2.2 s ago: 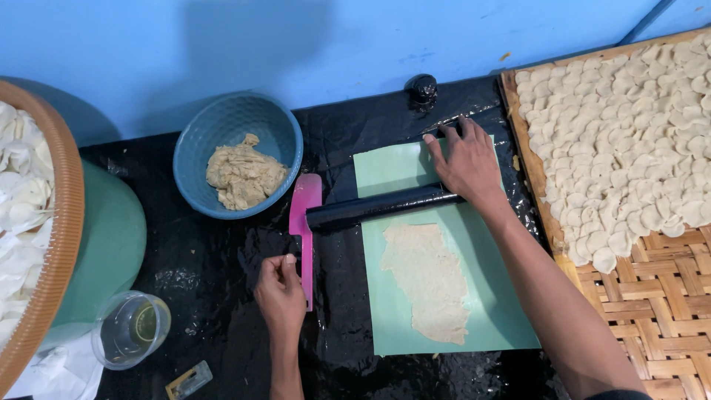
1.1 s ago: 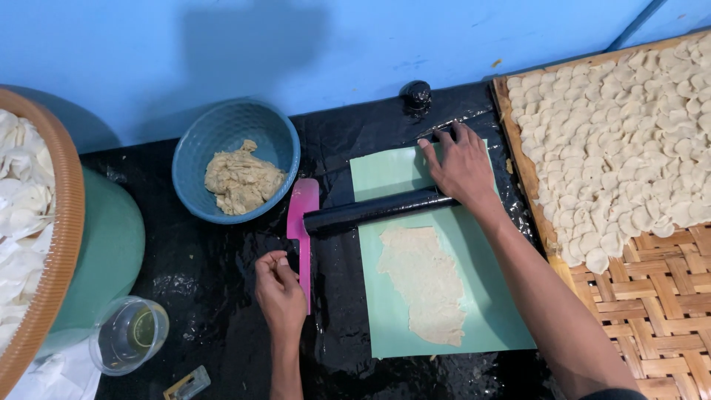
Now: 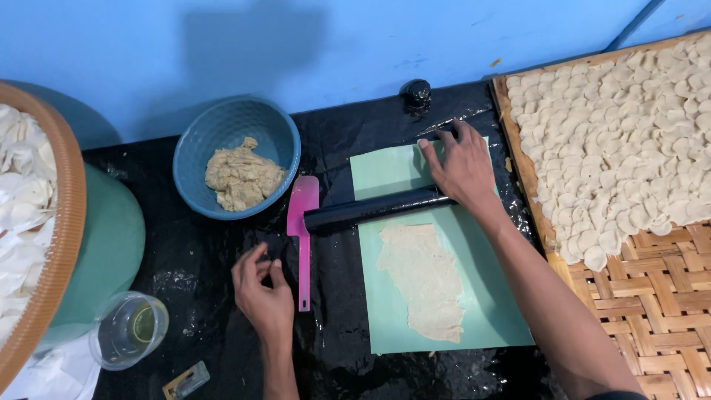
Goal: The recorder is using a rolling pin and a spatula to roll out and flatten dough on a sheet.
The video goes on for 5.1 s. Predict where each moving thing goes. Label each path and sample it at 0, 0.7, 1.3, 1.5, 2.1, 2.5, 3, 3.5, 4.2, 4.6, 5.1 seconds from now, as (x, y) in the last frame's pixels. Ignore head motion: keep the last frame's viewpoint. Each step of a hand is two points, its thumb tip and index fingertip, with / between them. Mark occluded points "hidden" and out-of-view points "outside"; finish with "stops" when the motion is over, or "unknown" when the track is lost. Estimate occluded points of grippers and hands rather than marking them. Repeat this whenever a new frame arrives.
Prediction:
pink spatula: (302, 231) (302, 231) (302, 231) (299, 224) (252, 237) (220, 182) (256, 170) (248, 166) (235, 175) (253, 187) (271, 174)
blue plastic bowl: (237, 158) (237, 158) (237, 158) (237, 158) (237, 158) (237, 158) (237, 158) (253, 162) (245, 160) (258, 162) (255, 161)
left hand: (276, 253)/(264, 246) (270, 256)/(271, 251) (274, 260)/(265, 257) (303, 260)/(280, 248) (225, 283)/(225, 253) (192, 185)/(199, 186) (240, 147)/(241, 144) (236, 162)/(226, 164) (224, 167)/(208, 163) (249, 176)/(228, 179) (258, 166)/(248, 176)
right hand: (423, 143)/(438, 131) (420, 150)/(440, 127) (421, 154)/(441, 128) (417, 165)/(436, 137) (416, 158)/(439, 143) (419, 156)/(442, 145) (418, 156)/(442, 148) (402, 157)/(431, 151) (368, 162)/(375, 146) (318, 193)/(317, 140) (323, 193)/(310, 144)

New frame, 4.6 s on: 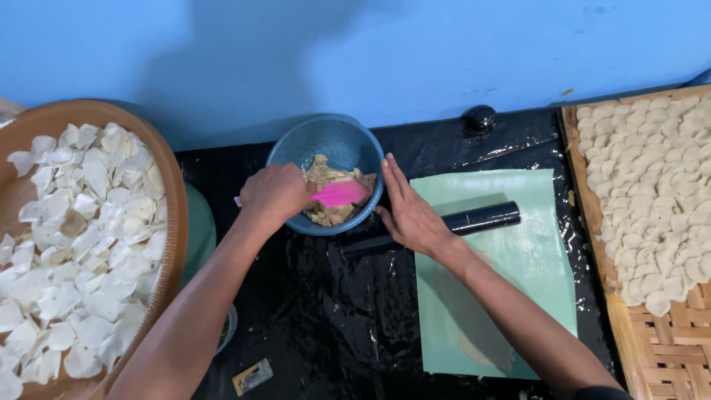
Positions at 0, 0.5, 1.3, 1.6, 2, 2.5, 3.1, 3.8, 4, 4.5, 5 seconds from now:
pink spatula: (317, 197) (331, 185) (323, 207) (325, 207) (315, 198) (306, 188) stops
black rolling pin: (449, 226) (449, 226) (449, 226) (449, 226) (449, 226) (443, 255) (460, 296) (469, 314) (460, 321) (458, 319) (452, 317)
small piece of dough: hidden hidden (372, 182) (383, 174) (465, 194) (522, 260) (522, 262) (523, 265) (523, 266) (528, 268) (521, 273)
left hand: (316, 188)/(294, 187) (323, 178)/(311, 185) (320, 201)/(309, 214) (321, 203)/(310, 215) (352, 214)/(342, 194) (448, 271)/(440, 239) (464, 304)/(458, 260) (473, 324)/(480, 280) (467, 330)/(472, 290) (462, 326)/(465, 288) (454, 327)/(450, 286)
right hand: (380, 210)/(387, 159) (384, 209)/(379, 161) (376, 195)/(383, 161) (384, 180)/(384, 163) (473, 200)/(462, 182) (531, 269)/(527, 258) (522, 288)/(516, 265) (525, 283)/(530, 272) (529, 282)/(530, 273) (557, 273)/(554, 266) (601, 269)/(605, 257)

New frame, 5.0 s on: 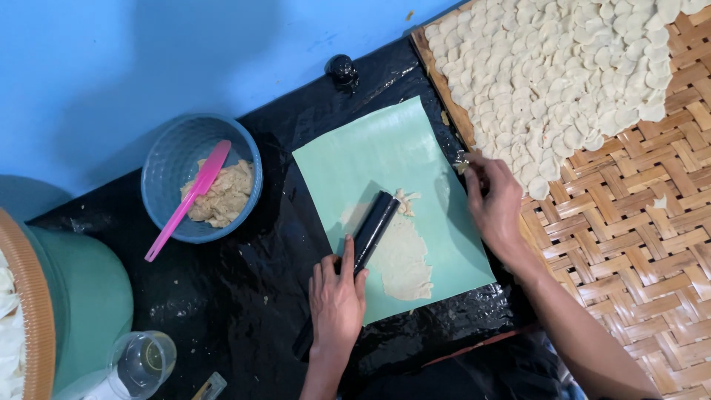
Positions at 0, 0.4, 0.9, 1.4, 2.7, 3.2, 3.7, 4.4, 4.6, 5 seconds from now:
black rolling pin: (350, 268) (345, 269) (328, 254) (339, 249) (347, 296) (347, 302) (355, 262) (349, 246) (360, 254) (375, 279)
small piece of dough: (405, 202) (405, 202) (401, 202) (385, 221) stops
left hand: (363, 273)/(348, 238) (354, 288)/(324, 254) (337, 276)/(313, 258) (346, 268)/(322, 246) (351, 287)/(329, 258) (343, 286)/(324, 256) (355, 257)/(344, 224) (384, 272)/(360, 229) (395, 295)/(372, 253) (371, 289)/(363, 259)
right hand: (469, 170)/(469, 158) (471, 150)/(468, 126) (414, 211)/(412, 203) (449, 182)/(443, 165) (442, 258)/(458, 218) (440, 260)/(457, 218) (417, 207)/(426, 179) (403, 222)/(403, 180) (423, 244)/(419, 204) (440, 269)/(440, 240)

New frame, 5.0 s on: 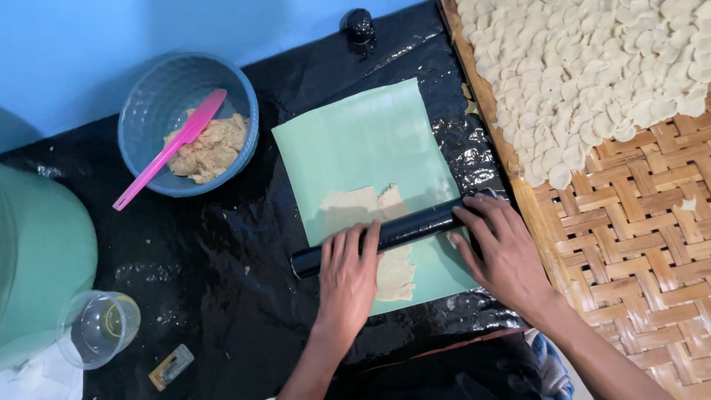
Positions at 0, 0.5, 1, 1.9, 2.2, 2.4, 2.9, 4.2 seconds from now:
black rolling pin: (392, 233) (379, 207) (358, 170) (363, 192) (362, 170) (355, 165) (365, 194) (380, 194)
light green sheet: (375, 197) (375, 197) (375, 197) (375, 197) (375, 197) (375, 197) (375, 197) (365, 176)
flattened dough: (388, 259) (388, 259) (388, 259) (388, 259) (388, 259) (388, 259) (388, 259) (368, 221)
left hand: (379, 254)/(374, 222) (374, 229)/(356, 192) (346, 140)/(316, 108) (370, 209)/(340, 169) (351, 148)/(325, 116) (338, 148)/(311, 123) (369, 220)/(347, 188) (362, 223)/(353, 191)
right hand: (454, 237)/(458, 206) (418, 196)/(415, 156) (379, 105)/(385, 66) (383, 148)/(383, 106) (371, 92)/(384, 49) (371, 69)/(382, 35) (374, 142)/(382, 97) (425, 283)/(407, 255)

